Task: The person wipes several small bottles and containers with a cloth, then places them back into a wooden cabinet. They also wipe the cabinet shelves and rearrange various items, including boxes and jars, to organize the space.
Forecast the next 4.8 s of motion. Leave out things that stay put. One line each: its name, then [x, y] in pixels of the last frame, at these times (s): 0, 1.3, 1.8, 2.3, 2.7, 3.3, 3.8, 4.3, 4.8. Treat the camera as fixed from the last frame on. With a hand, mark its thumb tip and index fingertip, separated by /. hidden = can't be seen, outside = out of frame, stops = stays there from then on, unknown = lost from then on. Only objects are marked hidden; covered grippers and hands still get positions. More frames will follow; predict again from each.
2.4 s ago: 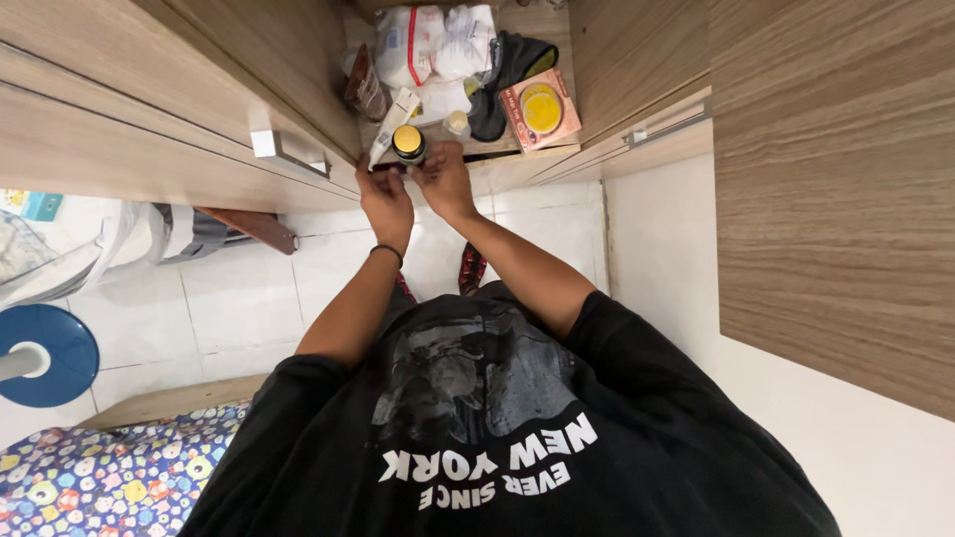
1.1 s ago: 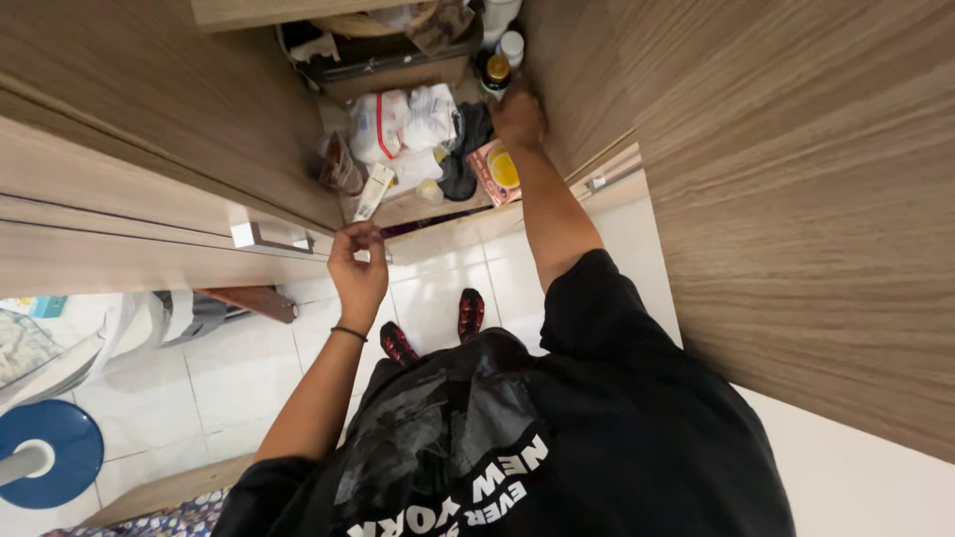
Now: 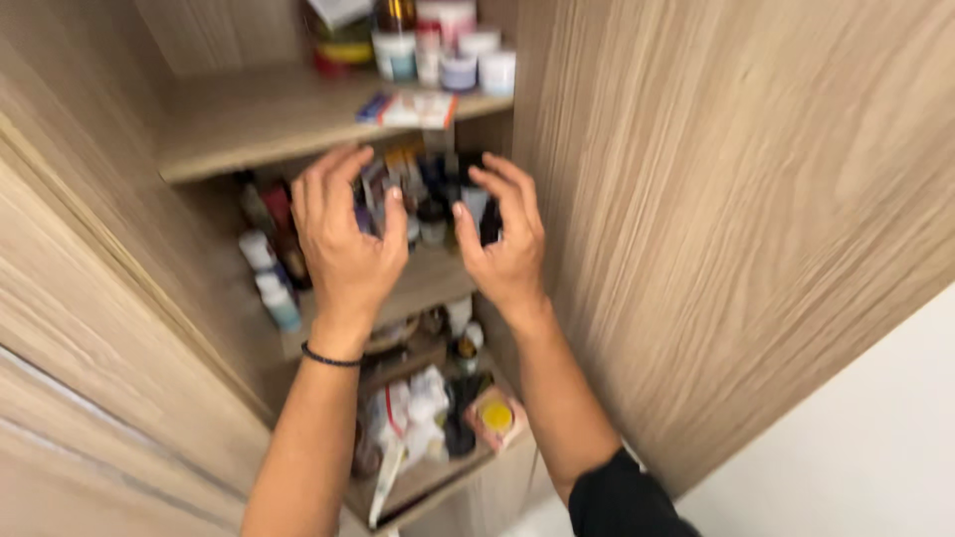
small Vaseline jars: [458, 72] [427, 39] [421, 62] [409, 61] [410, 74] [444, 57] [473, 240] [470, 386] [477, 404]
plain white jar: [497, 72] hidden [407, 45] [389, 54] [381, 55] [384, 39] [387, 232] [394, 420] [383, 431]
small red-capped bottle: [428, 51] [401, 23] [382, 38] [363, 54] [357, 48] [343, 25] [342, 256] [371, 437] [361, 452]
small white jar: hidden hidden hidden hidden hidden hidden [348, 278] [376, 452] [368, 465]
left hand: [390, 191]/[366, 150] [395, 45]/outside [397, 66]/[388, 24] [382, 78]/[378, 34] [399, 60]/[376, 44] [395, 40]/[366, 22] [391, 255]/[355, 235] [404, 437]/[382, 424] [393, 446]/[369, 437]
right hand: [460, 206]/[475, 169] [409, 60]/[415, 17] [404, 86]/[420, 19] [391, 83]/[400, 33] [388, 93]/[391, 29] [415, 54]/[437, 38] [443, 233]/[454, 221] [456, 386]/[465, 379] [469, 410]/[477, 398]

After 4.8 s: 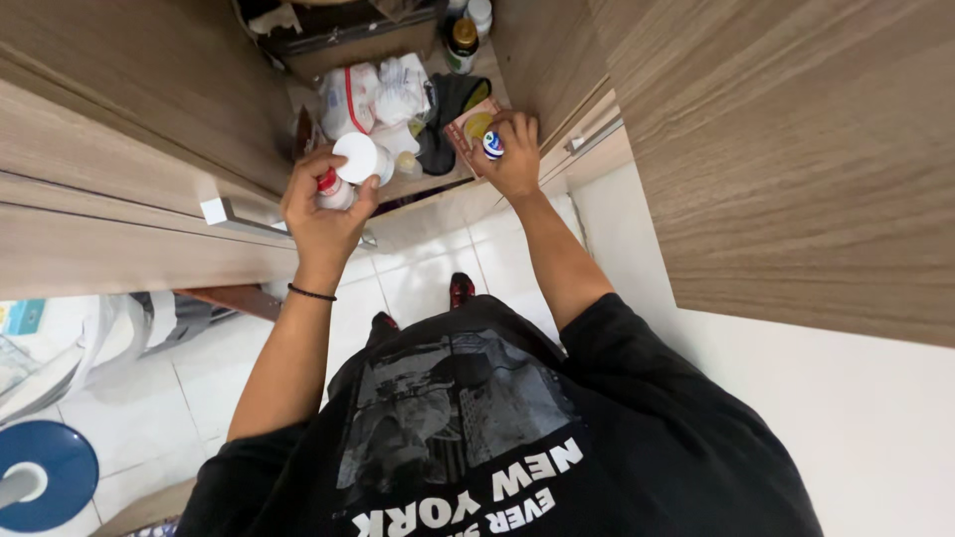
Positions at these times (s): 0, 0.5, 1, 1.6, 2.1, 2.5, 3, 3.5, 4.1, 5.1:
small Vaseline jars: [492, 143] [469, 108] [462, 80] [462, 101] stops
plain white jar: [361, 158] [366, 162] [363, 163] [470, 140] [495, 116] [512, 116] stops
small red-capped bottle: [328, 182] [333, 180] [331, 180] [448, 132] [465, 150] [466, 134] [461, 138] [466, 140] hidden hidden
small white jar: [339, 197] [343, 191] [341, 191] [425, 180] [469, 174] [486, 150] [484, 144] [499, 141] stops
left hand: [374, 179]/[341, 161] [377, 182]/[347, 162] [376, 180]/[343, 161] [479, 150]/[458, 123] [465, 142]/[474, 148] [482, 139]/[466, 118] [464, 144]/[463, 121] [461, 157]/[456, 119] [442, 13]/outside unknown
right hand: [476, 144]/[490, 131] [452, 116]/[469, 98] [450, 90]/[465, 60] [465, 163]/[467, 110] [481, 139]/[507, 100] [485, 175]/[498, 136] [476, 161]/[494, 135] [493, 173]/[513, 156] [510, 96]/[516, 88] unknown

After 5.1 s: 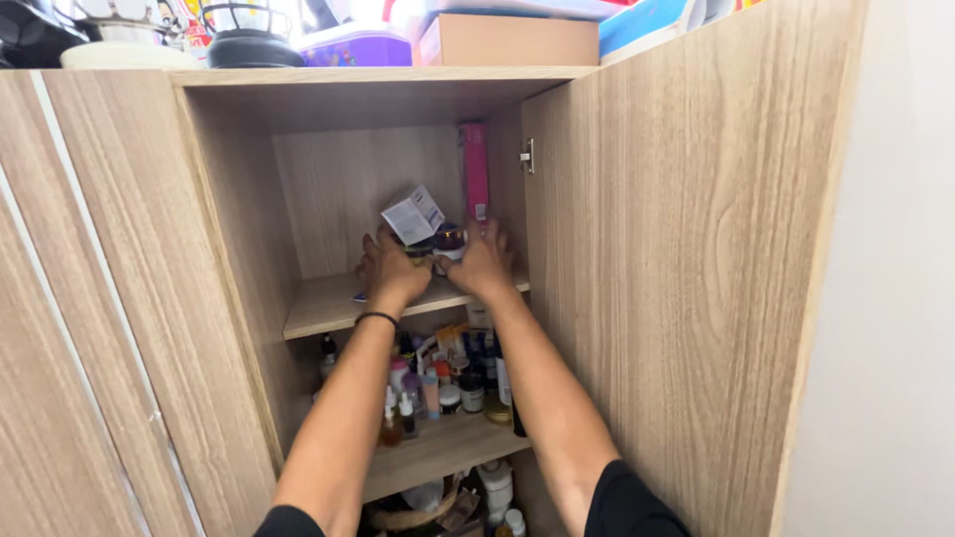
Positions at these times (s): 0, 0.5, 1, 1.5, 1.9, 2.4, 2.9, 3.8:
white printed carton: [413, 216] [416, 212] [406, 223] [380, 254] [380, 254] [380, 254] [380, 254] hidden
pink jar with white lid: hidden [497, 244] [464, 254] [469, 259] [472, 247] [473, 250] [487, 271] outside
stacked amber jar and white-lidded teal jar: [449, 245] [449, 245] [449, 245] [449, 245] [450, 254] [448, 251] [438, 288] outside
left hand: [431, 258]/[379, 221] [439, 227]/[381, 191] [414, 239]/[375, 207] [441, 290]/[437, 241] [451, 285]/[436, 242] [449, 268]/[432, 237] [420, 315]/[377, 280] outside
right hand: [441, 263]/[468, 220] [428, 289]/[450, 220] [428, 267]/[470, 230] [455, 267]/[475, 237] [456, 251]/[490, 223] [459, 259]/[483, 227] [473, 292]/[499, 247] outside

